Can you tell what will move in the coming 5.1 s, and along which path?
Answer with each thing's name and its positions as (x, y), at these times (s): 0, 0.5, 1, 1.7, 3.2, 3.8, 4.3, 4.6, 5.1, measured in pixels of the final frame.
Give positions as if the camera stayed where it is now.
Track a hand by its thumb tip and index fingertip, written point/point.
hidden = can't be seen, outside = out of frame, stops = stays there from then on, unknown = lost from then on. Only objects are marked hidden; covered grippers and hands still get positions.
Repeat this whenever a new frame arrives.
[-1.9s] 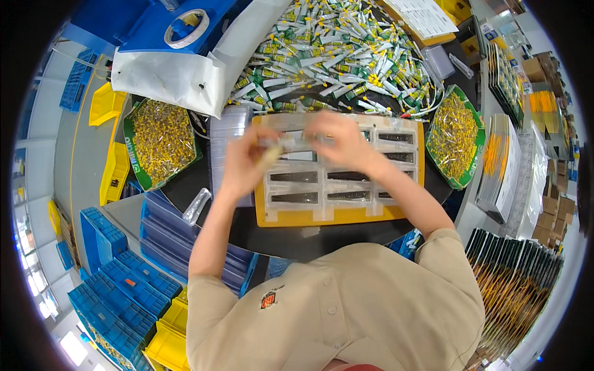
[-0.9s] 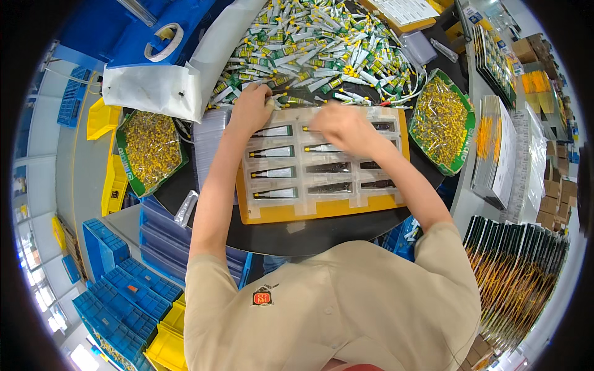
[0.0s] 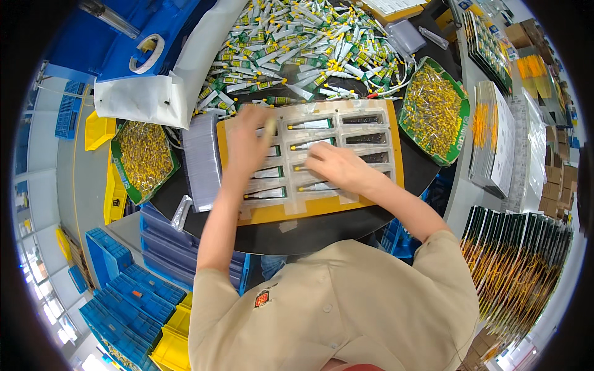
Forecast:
bunch of yellow nozzles: hidden hidden hidden hidden (429, 101) (431, 111) (241, 154) (227, 177) (224, 182)
green and white glue tube: hidden (331, 86) (362, 120) stops
green and white glue tube: hidden (308, 109) (373, 178) stops
green and white glue tube: hidden hidden (352, 70) (359, 139) hidden hidden (365, 139) stops
left hand: (275, 123)/(272, 116) (302, 117)/(302, 104) (355, 189)/(363, 180) (322, 86)/(324, 77) (429, 108)/(433, 93) (421, 114)/(418, 113) (244, 163)/(250, 166) (226, 184)/(238, 186) (226, 188)/(237, 190)
right hand: (314, 169)/(316, 165) (340, 90)/(336, 82) (349, 71)/(351, 65) (372, 135)/(372, 134) (443, 118)/(442, 111) (436, 110)/(433, 106) (301, 136)/(301, 132) (277, 135)/(276, 129) (280, 169)/(275, 160)

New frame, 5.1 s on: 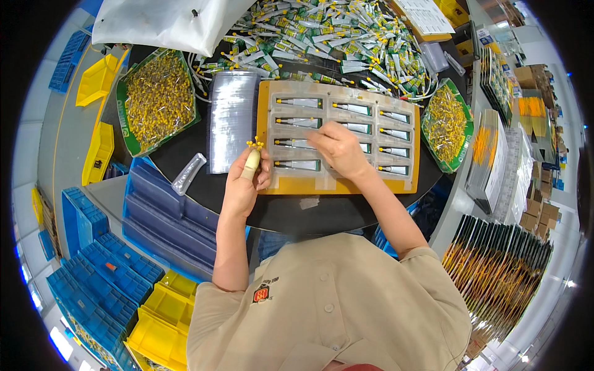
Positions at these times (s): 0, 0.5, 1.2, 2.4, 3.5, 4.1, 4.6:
bunch of yellow nozzles: (254, 145) (279, 161) hidden hidden hidden hidden hidden
left hand: (256, 151)/(267, 155) (277, 169)/(288, 168) (165, 96)/(172, 103) (343, 176)/(352, 159) (337, 163)/(345, 132) (338, 179)/(349, 148) (316, 149)/(342, 131)
right hand: (311, 144)/(309, 134) (309, 171)/(302, 156) (399, 119)/(402, 117) (359, 136)/(360, 129) (398, 169)/(399, 162) (402, 125)/(404, 120) (447, 120)/(449, 117)

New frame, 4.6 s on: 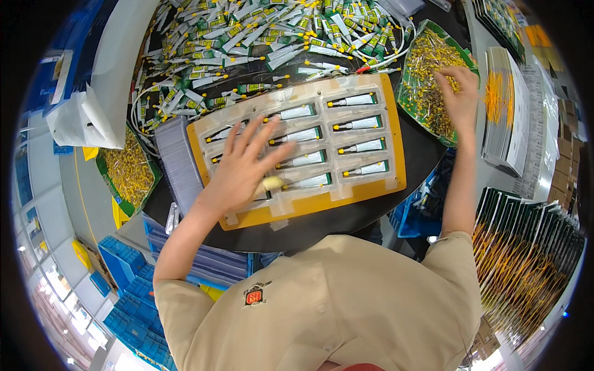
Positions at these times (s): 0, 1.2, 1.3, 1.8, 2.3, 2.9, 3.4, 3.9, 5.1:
yellow slotted packing mold: (298, 148) (298, 148) (298, 148) (298, 148) (200, 189) hidden hidden hidden hidden
yellow slotted packing mold: hidden hidden hidden outside (441, 39) (355, 133) (294, 153) stops
white printed backing card: hidden (305, 181) (302, 173) (301, 170) (191, 202) hidden hidden hidden hidden
printed card of packaged glue tubes: hidden hidden hidden outside (447, 28) (363, 125) (314, 161) (320, 156) hidden
green box of yellow nozzles: (434, 82) (434, 82) (434, 82) (434, 82) (363, 205) (160, 202) (124, 167) stops
green box of yellow nozzles: hidden hidden hidden hidden hidden (452, 40) (442, 84) stops
round black turntable: (278, 88) (278, 88) (278, 88) (287, 74) (286, 84) (273, 72) (270, 79) stops
long stack of clear blisters: (178, 165) (178, 165) (178, 165) (178, 165) (116, 155) hidden hidden hidden hidden
short stack of clear blisters: outside outside outside outside (406, 91) (236, 160) (174, 154) stops
handful of clear blisters: hidden hidden hidden hidden hidden hidden hidden (198, 211) (285, 193)
left hand: (269, 169)/(290, 142) (212, 141)/(202, 113) (262, 143)/(257, 112) (288, 150)/(278, 116) (241, 189)/(226, 159) (228, 232)/(235, 218) (192, 226)/(207, 237) (207, 209)/(198, 192) (282, 198)/(282, 184)
right hand: (439, 76)/(440, 71) (370, 218)/(351, 216) (361, 220)/(346, 214) (457, 111)/(448, 103) (368, 233)/(368, 241) (382, 119)/(383, 92) (340, 140)/(332, 113) (372, 197)/(363, 194) (304, 186)/(306, 171)

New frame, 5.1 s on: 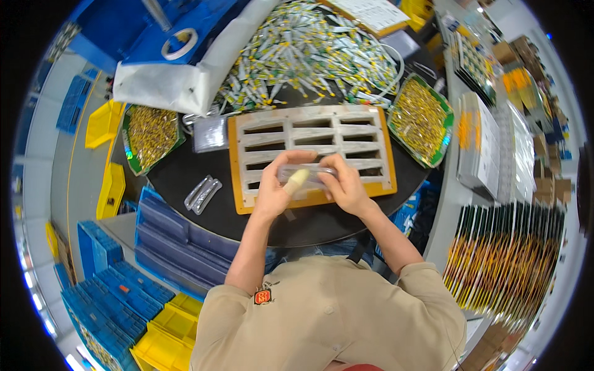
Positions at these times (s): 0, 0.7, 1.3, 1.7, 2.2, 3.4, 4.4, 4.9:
handful of clear blisters: (306, 175) (272, 188) (285, 224) (307, 180) (302, 193) (340, 164) (235, 198) (203, 198)
left hand: (308, 170)/(309, 162) (273, 178)/(271, 183) (281, 210)/(279, 212) (304, 167)/(299, 172) (302, 182)/(296, 182) (343, 154)/(337, 160) (242, 201)/(249, 186) (218, 182)/(212, 176)
right hand: (319, 176)/(322, 166) (278, 143)/(273, 132) (277, 182)/(280, 173) (319, 120)/(318, 113) (316, 178)/(310, 166) (355, 138)/(354, 130) (368, 166)/(366, 159) (356, 96)/(355, 92)

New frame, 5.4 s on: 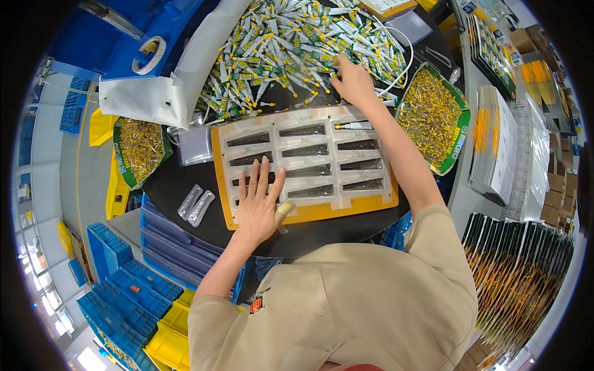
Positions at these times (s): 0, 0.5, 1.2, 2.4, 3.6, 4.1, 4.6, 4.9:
green and white glue tube: (336, 67) (304, 132) hidden (304, 130) stops
green and white glue tube: hidden hidden hidden hidden hidden (321, 75) (359, 144) (359, 144)
green and white glue tube: hidden hidden hidden hidden hidden (285, 88) (367, 184) (366, 184)
left hand: (293, 203)/(282, 168) (268, 94)/(262, 84) (254, 166)/(257, 157) (260, 208)/(262, 199) (308, 202)/(312, 196) (290, 99)/(285, 94) (359, 193)/(367, 189) (291, 104)/(269, 80)
right hand: (333, 78)/(337, 64) (318, 130)/(308, 127) (271, 138)/(265, 136) (302, 80)/(300, 69) (328, 179)/(316, 175) (320, 78)/(317, 69) (356, 105)/(354, 105) (362, 78)/(360, 72)

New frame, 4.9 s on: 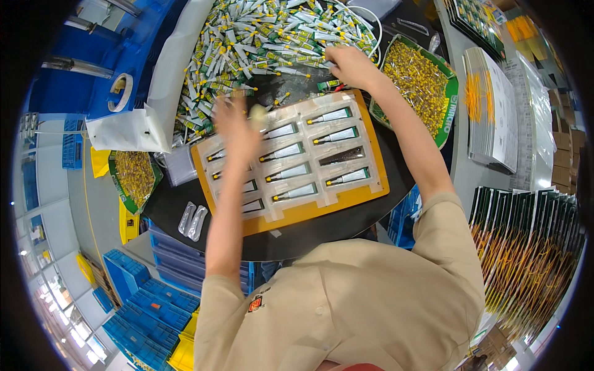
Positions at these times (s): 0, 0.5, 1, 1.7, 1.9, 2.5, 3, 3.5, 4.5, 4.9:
bunch of yellow nozzles: hidden hidden hidden (424, 90) (402, 74) (395, 96) (224, 183) (220, 154) (284, 146) (254, 147)
left hand: (263, 107)/(237, 88) (262, 48)/(245, 40) (288, 76)/(290, 55) (419, 94)/(423, 85) (408, 94)/(411, 77) (381, 107)/(384, 107) (225, 192)/(227, 190) (217, 162)/(216, 157) (280, 155)/(282, 145) (254, 163)/(257, 156)
right hand: (332, 66)/(330, 60) (349, 150)/(348, 148) (383, 102)/(384, 86) (424, 95)/(422, 87) (425, 92)/(424, 86) (403, 98)/(401, 91) (246, 145)/(245, 140) (262, 156)/(259, 151) (310, 167)/(306, 161) (315, 171)/(312, 164)

